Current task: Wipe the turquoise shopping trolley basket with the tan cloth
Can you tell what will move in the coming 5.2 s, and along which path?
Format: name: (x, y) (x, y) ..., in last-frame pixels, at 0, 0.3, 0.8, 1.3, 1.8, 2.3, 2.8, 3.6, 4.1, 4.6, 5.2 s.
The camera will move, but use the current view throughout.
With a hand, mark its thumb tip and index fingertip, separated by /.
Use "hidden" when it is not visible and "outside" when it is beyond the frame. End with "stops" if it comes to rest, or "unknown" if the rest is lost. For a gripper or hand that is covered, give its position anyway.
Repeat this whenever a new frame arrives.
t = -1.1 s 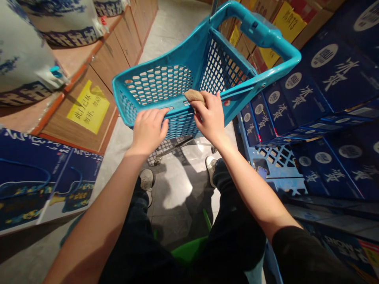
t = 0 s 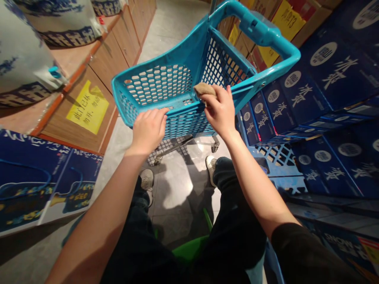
tan cloth: (205, 90) (194, 97) (189, 99) (187, 100) (193, 98) (200, 95) (205, 92) (189, 98) (188, 98) (220, 85) (200, 94)
right hand: (205, 106)/(197, 98) (199, 112)/(190, 104) (196, 115)/(186, 106) (192, 116)/(183, 107) (198, 115)/(187, 105) (202, 113)/(193, 102) (203, 112)/(197, 100) (195, 115)/(184, 106) (194, 116)/(183, 107) (216, 105)/(209, 95) (200, 112)/(192, 101)

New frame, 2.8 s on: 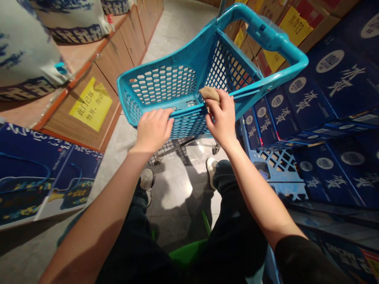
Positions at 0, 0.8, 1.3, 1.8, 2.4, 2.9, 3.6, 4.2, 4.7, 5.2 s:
tan cloth: (210, 94) (193, 100) (192, 100) (224, 88) (204, 96) (205, 95) (188, 102) (192, 100) (197, 98) (205, 94)
right hand: (207, 114)/(201, 102) (199, 117)/(188, 108) (197, 118)/(187, 109) (220, 107)/(213, 98) (203, 114)/(196, 103) (203, 113)/(195, 102) (194, 119)/(183, 110) (197, 118)/(187, 108) (200, 114)/(191, 106) (206, 111)/(197, 103)

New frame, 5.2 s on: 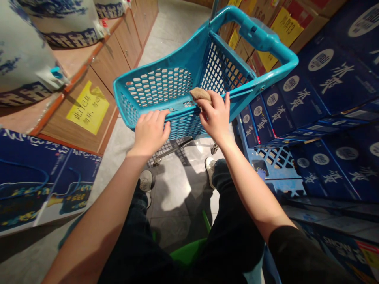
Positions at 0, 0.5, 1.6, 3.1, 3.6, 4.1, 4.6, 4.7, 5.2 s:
tan cloth: (201, 95) (191, 100) (194, 99) (188, 102) (204, 95) (204, 94) (207, 92) stops
right hand: (203, 111)/(194, 103) (196, 116)/(185, 108) (200, 115)/(188, 107) (193, 119)/(182, 110) (205, 111)/(197, 103) (206, 111)/(197, 103) (207, 109)/(199, 100) stops

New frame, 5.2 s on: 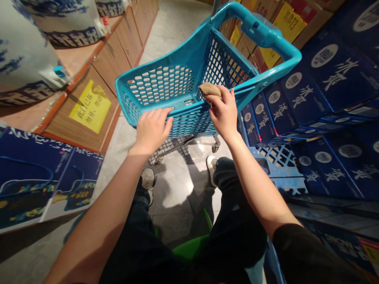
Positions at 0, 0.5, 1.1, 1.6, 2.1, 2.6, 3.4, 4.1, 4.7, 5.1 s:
tan cloth: (210, 90) (208, 91) (210, 91) (213, 90) (216, 88) (214, 89) (192, 99) (220, 85) (209, 91) (205, 91)
right hand: (209, 106)/(201, 97) (208, 107)/(200, 98) (210, 107)/(201, 98) (214, 104)/(205, 98) (214, 105)/(206, 96) (212, 105)/(205, 95) (200, 112)/(190, 106) (216, 100)/(208, 92) (207, 107)/(199, 98) (205, 108)/(196, 100)

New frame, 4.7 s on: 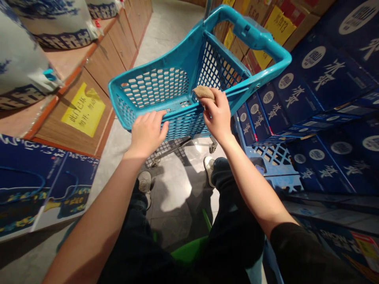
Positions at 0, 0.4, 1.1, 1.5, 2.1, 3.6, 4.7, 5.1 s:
tan cloth: (204, 93) (200, 93) (199, 94) (205, 91) (202, 92) (184, 101) (183, 102) (175, 106)
left hand: (165, 123)/(166, 115) (165, 123)/(166, 114) (165, 123)/(166, 114) (165, 123)/(166, 115) (166, 122)/(166, 114) (147, 133)/(148, 117) (151, 132)/(152, 117) (156, 131)/(158, 115)
right hand: (203, 109)/(194, 100) (201, 109)/(192, 102) (199, 110)/(191, 102) (203, 108)/(195, 100) (202, 108)/(193, 99) (186, 116)/(178, 110) (187, 117)/(177, 111) (181, 120)/(170, 114)

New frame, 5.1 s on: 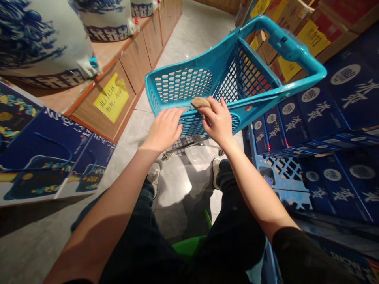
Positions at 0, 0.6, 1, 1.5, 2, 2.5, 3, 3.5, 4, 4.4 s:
tan cloth: (201, 103) (218, 98) (209, 102) (214, 99) (209, 102) (211, 102) (207, 103) (205, 103) (210, 102) (224, 97)
left hand: (181, 124)/(184, 110) (187, 124)/(192, 110) (191, 124)/(196, 111) (191, 123)/(196, 111) (195, 123)/(202, 111) (195, 124)/(202, 111) (195, 124)/(202, 111) (195, 125)/(203, 111) (196, 122)/(202, 111) (198, 123)/(203, 109)
right hand: (204, 117)/(195, 111) (218, 114)/(210, 106) (212, 118)/(202, 109) (217, 116)/(208, 107) (213, 117)/(203, 109) (217, 118)/(206, 110) (214, 118)/(202, 109) (212, 119)/(200, 110) (215, 117)/(205, 109) (225, 112)/(216, 104)

